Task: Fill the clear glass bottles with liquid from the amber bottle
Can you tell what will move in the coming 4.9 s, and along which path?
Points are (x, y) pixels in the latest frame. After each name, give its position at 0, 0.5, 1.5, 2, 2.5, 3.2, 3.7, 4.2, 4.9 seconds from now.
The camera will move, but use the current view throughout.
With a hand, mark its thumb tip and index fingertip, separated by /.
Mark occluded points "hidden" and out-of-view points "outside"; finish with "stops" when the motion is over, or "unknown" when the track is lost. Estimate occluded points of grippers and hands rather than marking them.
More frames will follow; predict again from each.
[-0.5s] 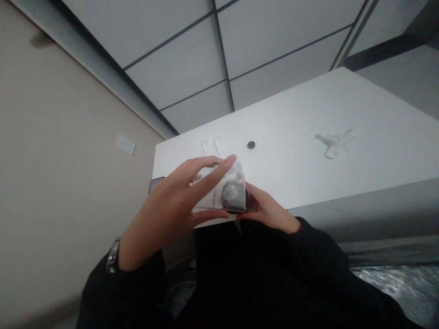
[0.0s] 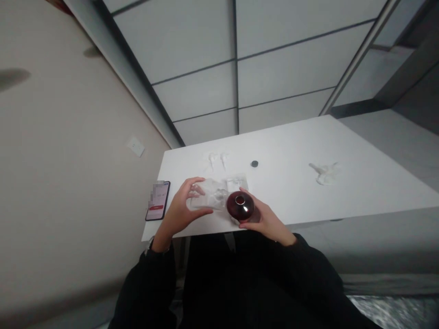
clear square glass bottle: (237, 183) (237, 183) (229, 169) (205, 191) (208, 219) (215, 218) (214, 201) (213, 199) (213, 194)
left hand: (214, 209)/(204, 181) (212, 195)/(206, 180) (233, 184)/(235, 159) (210, 207)/(200, 177) (210, 225)/(206, 203) (218, 229)/(204, 205) (218, 215)/(206, 184) (219, 212)/(210, 181) (219, 206)/(216, 175)
right hand: (236, 226)/(237, 188) (236, 224)/(238, 193) (237, 223)/(238, 192) (237, 220)/(239, 191) (239, 216)/(245, 193) (235, 217)/(243, 191) (235, 217)/(244, 193) (235, 216)/(241, 192) (235, 215)/(241, 191)

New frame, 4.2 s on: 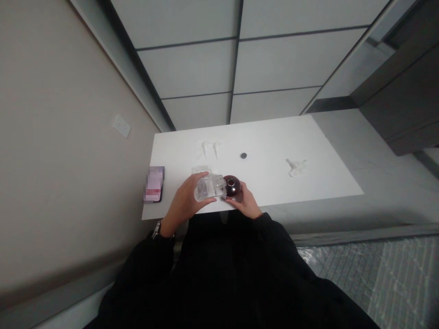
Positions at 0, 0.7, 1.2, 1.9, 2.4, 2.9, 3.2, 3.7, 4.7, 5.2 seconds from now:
clear square glass bottle: (209, 187) (211, 184) (212, 182) (213, 181) (214, 180) (213, 179) (213, 179) (215, 178) stops
left hand: (215, 198)/(208, 174) (216, 194)/(214, 169) (217, 193)/(217, 167) (218, 192)/(221, 167) (219, 192)/(221, 166) (218, 192)/(221, 166) (219, 192)/(221, 166) (219, 190)/(221, 168) (218, 187)/(223, 170) (216, 186)/(222, 169)

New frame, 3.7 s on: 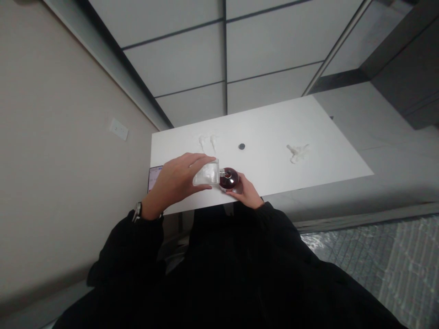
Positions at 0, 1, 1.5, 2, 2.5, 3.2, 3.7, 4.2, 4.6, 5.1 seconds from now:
clear square glass bottle: (207, 173) (209, 172) (210, 172) (211, 172) (212, 172) (215, 172) (218, 172) (220, 172) (221, 174) (226, 172)
left hand: (214, 184)/(214, 162) (213, 181)/(216, 164) (211, 180)/(216, 163) (211, 180)/(217, 163) (211, 180)/(218, 163) (215, 180)/(221, 167) (218, 180)/(224, 168) (221, 183)/(228, 170) (222, 183)/(230, 165) (228, 183)/(231, 173)

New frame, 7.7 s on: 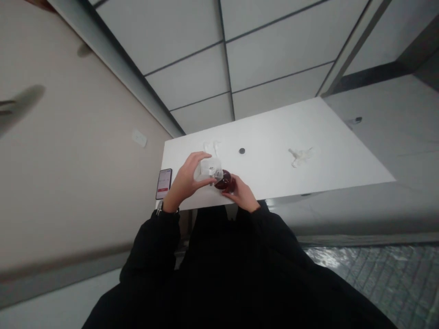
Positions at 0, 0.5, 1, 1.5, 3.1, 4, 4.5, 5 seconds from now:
clear square glass bottle: (210, 170) (196, 181) (202, 159) (219, 165) stops
round amber bottle: (224, 182) (225, 181) (227, 184) (232, 181) (231, 160) stops
small black bottle cap: (241, 151) (241, 151) (241, 151) (241, 151) (241, 151) (231, 149) (234, 151) (235, 152)
left hand: (217, 178)/(211, 157) (202, 190)/(186, 175) (206, 170)/(197, 152) (219, 176)/(219, 161) (213, 177)/(201, 158) (200, 179)/(191, 168) stops
right hand: (222, 194)/(226, 173) (223, 193)/(227, 174) (224, 193)/(228, 175) (229, 190)/(239, 173) unknown

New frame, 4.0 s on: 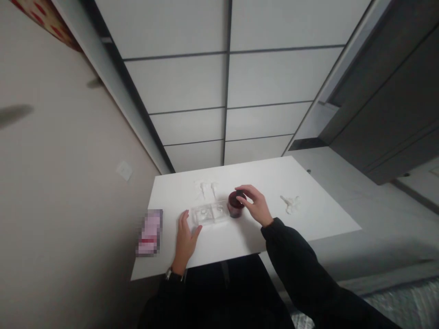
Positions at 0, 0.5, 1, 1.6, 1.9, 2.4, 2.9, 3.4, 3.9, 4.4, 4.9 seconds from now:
left hand: (198, 224)/(188, 211) (195, 221)/(187, 211) (196, 222)/(189, 212) (196, 222)/(190, 212) (197, 222)/(190, 212) (199, 224)/(192, 212) (200, 224)/(192, 212) (199, 223)/(191, 212) (202, 224)/(192, 211) (207, 222)/(191, 206) (209, 222)/(193, 205)
right hand: (237, 195)/(237, 191) (236, 199)/(235, 193) (235, 202)/(238, 193) (235, 202)/(240, 191) (235, 202)/(238, 191) (236, 200)/(236, 191) (237, 199)/(235, 192) (230, 204)/(233, 191) (230, 203)/(234, 189) (232, 202)/(234, 189) (232, 194)/(231, 188)

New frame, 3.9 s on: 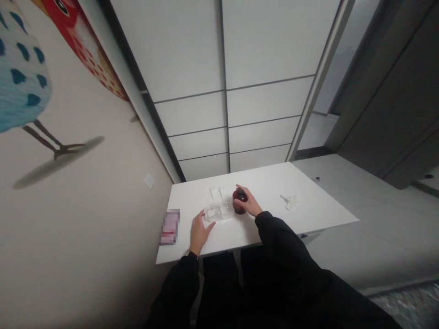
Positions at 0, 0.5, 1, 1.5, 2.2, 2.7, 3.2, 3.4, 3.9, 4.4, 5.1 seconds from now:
small black bottle cap: (242, 195) (243, 194) (243, 191) (242, 191) (241, 191) (243, 192) (245, 185) (252, 186) (252, 194) hidden hidden
right hand: (234, 200)/(237, 189) (236, 199)/(238, 189) (235, 193)/(235, 189) (234, 191)/(233, 185) (233, 197)/(236, 193) (239, 193)/(240, 189) (243, 187)/(243, 181) (249, 188)/(250, 184) (250, 197)/(247, 194) (245, 197)/(243, 184) (237, 207)/(240, 191)

